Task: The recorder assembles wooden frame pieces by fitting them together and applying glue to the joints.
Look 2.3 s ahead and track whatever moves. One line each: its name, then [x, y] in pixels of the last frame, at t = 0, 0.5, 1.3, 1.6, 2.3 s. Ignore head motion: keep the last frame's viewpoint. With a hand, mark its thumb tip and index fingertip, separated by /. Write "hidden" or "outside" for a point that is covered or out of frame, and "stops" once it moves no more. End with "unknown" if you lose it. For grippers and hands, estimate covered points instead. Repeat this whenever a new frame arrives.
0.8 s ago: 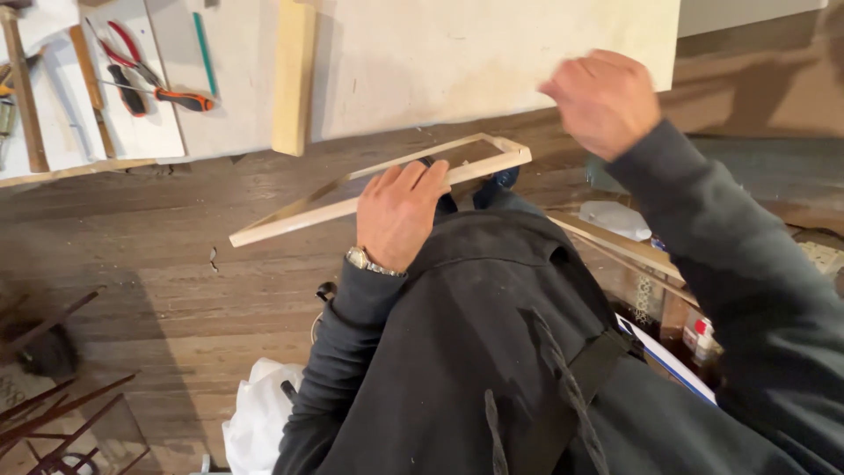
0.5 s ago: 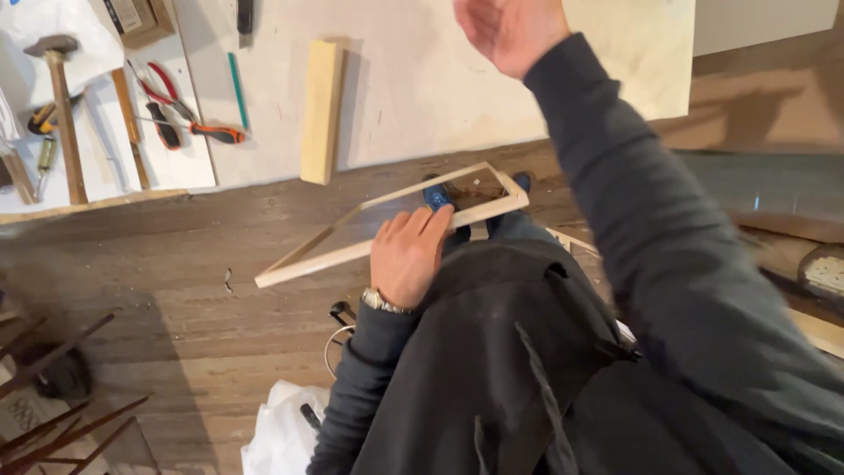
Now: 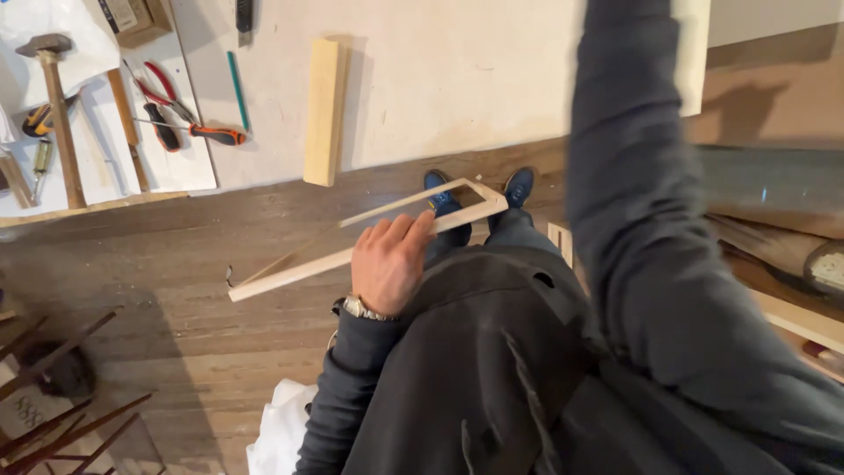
light wooden frame: [369, 237] [416, 184] [429, 180] stops
left hand: [431, 233]/[431, 212] [482, 186]/[484, 162] [495, 176]/[500, 152] stops

